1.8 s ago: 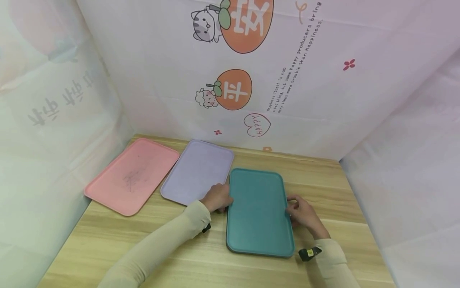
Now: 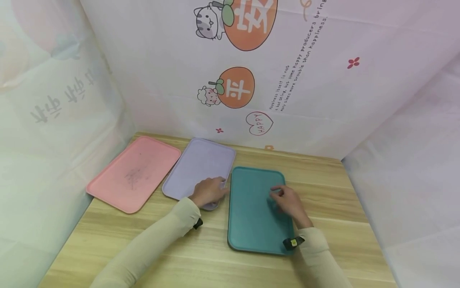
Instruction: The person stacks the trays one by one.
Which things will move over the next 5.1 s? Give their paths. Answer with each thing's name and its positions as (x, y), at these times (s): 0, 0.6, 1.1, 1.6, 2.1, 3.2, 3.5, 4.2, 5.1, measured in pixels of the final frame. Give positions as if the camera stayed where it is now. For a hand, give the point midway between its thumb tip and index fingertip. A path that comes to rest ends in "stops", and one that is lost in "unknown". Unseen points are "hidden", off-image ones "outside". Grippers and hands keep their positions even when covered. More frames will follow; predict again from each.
left hand: (230, 185) (218, 181) (212, 180) (200, 176) (188, 175) (162, 172) (150, 172) (128, 175) (102, 179)
right hand: (276, 191) (260, 186) (245, 183) (226, 180) (212, 179) (195, 182) (192, 182) (174, 184) (159, 192)

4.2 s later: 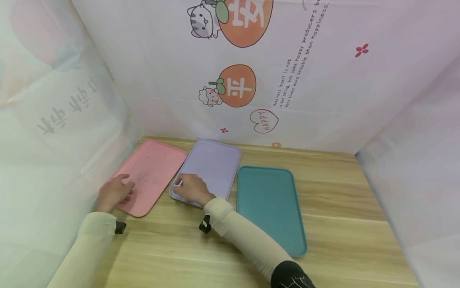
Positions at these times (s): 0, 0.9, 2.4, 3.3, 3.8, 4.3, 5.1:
left hand: (135, 179) (110, 184) (104, 190) (103, 193) stops
right hand: (179, 187) (164, 195) (158, 201) (160, 200) (160, 196) (160, 194) (166, 191)

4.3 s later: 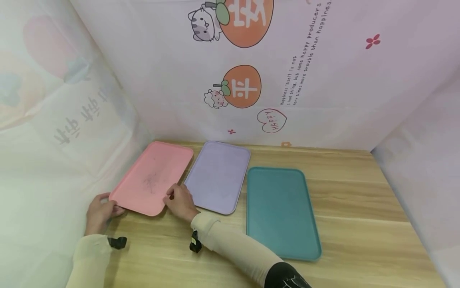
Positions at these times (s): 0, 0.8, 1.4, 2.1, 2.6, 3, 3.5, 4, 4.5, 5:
pink tray: (152, 178) (155, 176) (158, 177) (165, 181) (166, 183) (168, 185) (169, 185) (169, 186) (173, 189) (181, 187)
left hand: (115, 199) (117, 199) (121, 198) (134, 190) (142, 183) (145, 183) (145, 184) (145, 186) (150, 188) (157, 188)
right hand: (170, 197) (175, 194) (180, 192) (190, 194) (192, 195) (196, 194) (202, 187) (204, 183) (209, 184) (217, 183)

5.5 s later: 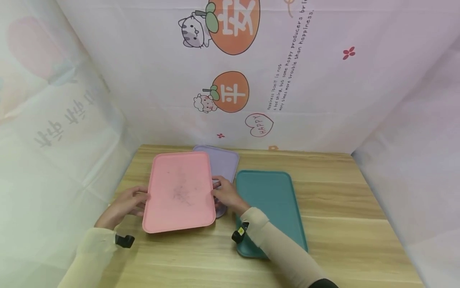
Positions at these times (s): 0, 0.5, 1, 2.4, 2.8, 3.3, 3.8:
pink tray: (180, 191) (187, 192) (198, 192) (223, 196) (232, 197) (239, 197) (246, 199)
left hand: (154, 194) (161, 192) (171, 190) (197, 194) (206, 194) (213, 194) (220, 196)
right hand: (215, 185) (222, 186) (232, 186) (256, 192) (263, 193) (270, 194) (277, 196)

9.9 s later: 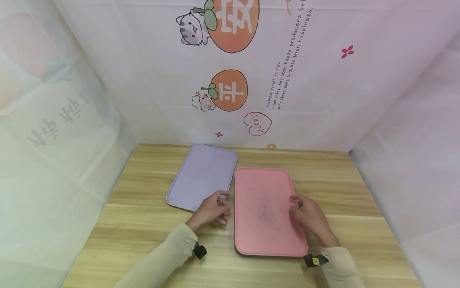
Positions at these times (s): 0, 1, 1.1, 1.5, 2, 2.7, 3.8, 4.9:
left hand: (234, 201) (218, 194) (216, 193) (211, 189) (206, 185) (201, 182) (193, 173) (185, 170)
right hand: (295, 202) (267, 197) (265, 197) (257, 196) (249, 199) (240, 200) (228, 206) (227, 204)

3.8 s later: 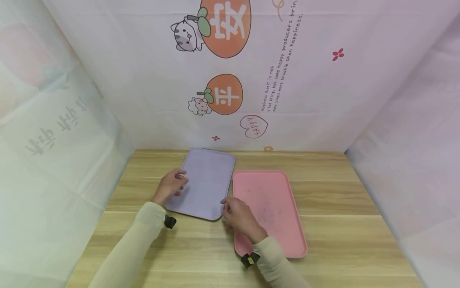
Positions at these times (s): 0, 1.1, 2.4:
left hand: (191, 176) (183, 173) (182, 177)

